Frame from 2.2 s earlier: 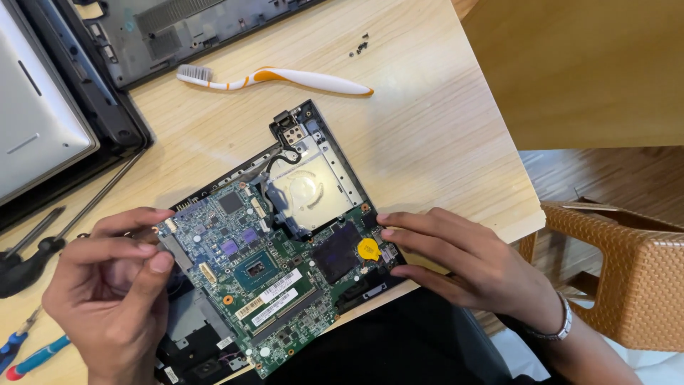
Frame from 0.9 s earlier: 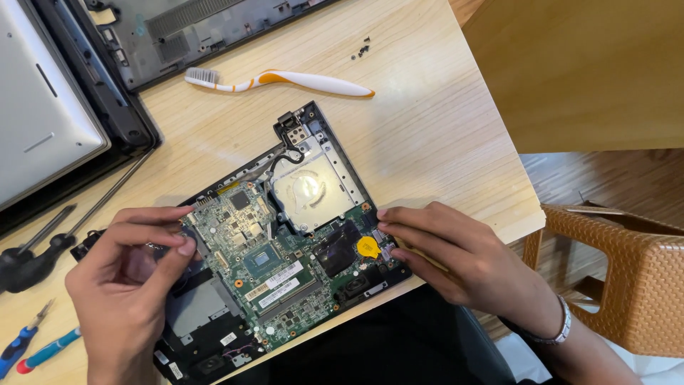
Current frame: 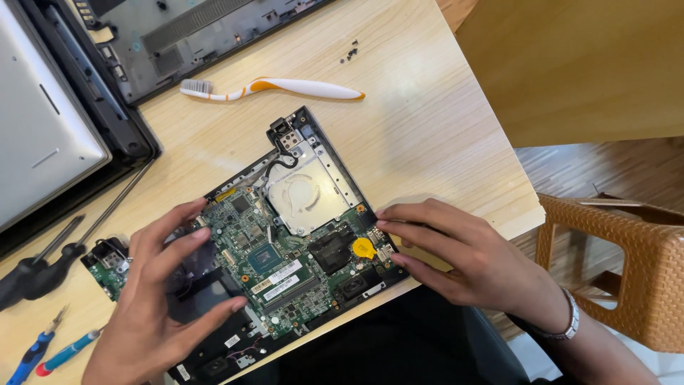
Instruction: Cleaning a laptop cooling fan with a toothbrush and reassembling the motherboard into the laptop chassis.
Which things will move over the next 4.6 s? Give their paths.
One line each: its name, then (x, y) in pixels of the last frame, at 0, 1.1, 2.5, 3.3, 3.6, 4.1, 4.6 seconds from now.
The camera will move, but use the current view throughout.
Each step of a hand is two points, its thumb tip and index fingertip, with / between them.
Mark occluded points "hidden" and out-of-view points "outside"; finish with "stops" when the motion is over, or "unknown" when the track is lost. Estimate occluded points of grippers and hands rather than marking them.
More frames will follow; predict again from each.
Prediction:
left hand: (242, 303)/(203, 234) (236, 315)/(221, 237) (270, 278)/(238, 210) (265, 286)/(252, 231) (260, 292)/(255, 242) (256, 300)/(252, 248) (229, 264)/(214, 220)
right hand: (395, 261)/(377, 226) (385, 260)/(371, 232) (357, 270)/(343, 230) (360, 269)/(342, 230) (358, 263)/(348, 229) (349, 267)/(345, 227) (259, 237)/(245, 222)

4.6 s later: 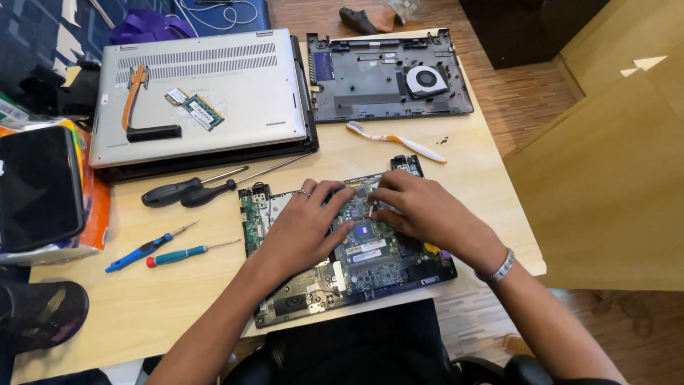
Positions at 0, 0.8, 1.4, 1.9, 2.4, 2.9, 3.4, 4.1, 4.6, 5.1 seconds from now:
left hand: (351, 223)/(356, 191) (351, 217)/(355, 179) (351, 215)/(356, 175) (361, 226)/(374, 198) (363, 229)/(375, 196) (361, 229)/(375, 197) (336, 212)/(337, 197) (322, 189)/(328, 177) (423, 97)/(449, 65) (420, 92)/(456, 28)
right hand: (377, 212)/(372, 199) (387, 200)/(381, 182) (384, 189)/(379, 180) (379, 186)/(378, 180) (385, 191)/(377, 183) (385, 193)/(374, 180) (386, 201)/(373, 188) (384, 205)/(384, 203) (403, 178)/(402, 175) (407, 173)/(406, 174)

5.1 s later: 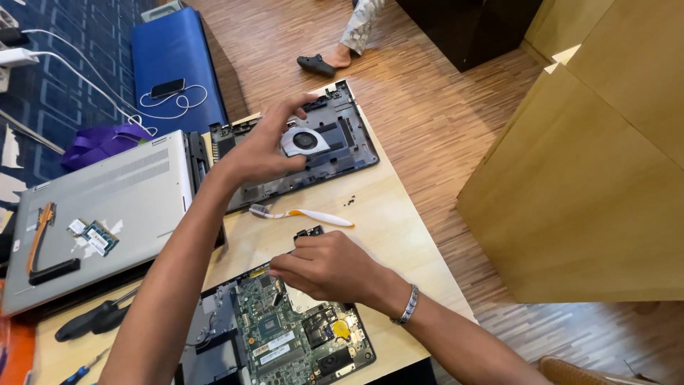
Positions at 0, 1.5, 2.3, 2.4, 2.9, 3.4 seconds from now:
silver and black laptop cooling fan: (305, 142) (156, 272) (160, 272) (165, 269) (165, 272) (244, 242)
white and orange toothbrush: (302, 213) (266, 232) (231, 250) (231, 267) (225, 266) (252, 211)
left hand: (301, 166)/(313, 99) (175, 295)/(104, 276) (166, 300)/(126, 279) (174, 297)/(128, 279) (177, 297)/(119, 290) (196, 336)/(124, 328)
right hand: (277, 267)/(279, 267) (269, 256)/(264, 232) (246, 255)/(235, 247) (250, 269)/(227, 260) (243, 269)/(222, 261) (240, 243)/(244, 244)

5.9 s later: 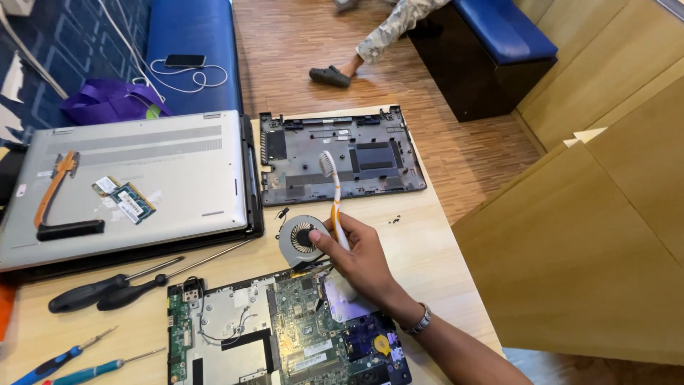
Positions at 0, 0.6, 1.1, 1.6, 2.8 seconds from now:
silver and black laptop cooling fan: (305, 240) (303, 242) (302, 241) (288, 252) (240, 259)
white and orange toothbrush: (336, 209) (335, 211) (335, 208) (322, 217) (291, 250)
right hand: (311, 240)/(317, 244) (311, 240)/(317, 244) (313, 238)/(325, 246) (302, 253)/(308, 257) (306, 263)/(291, 244)

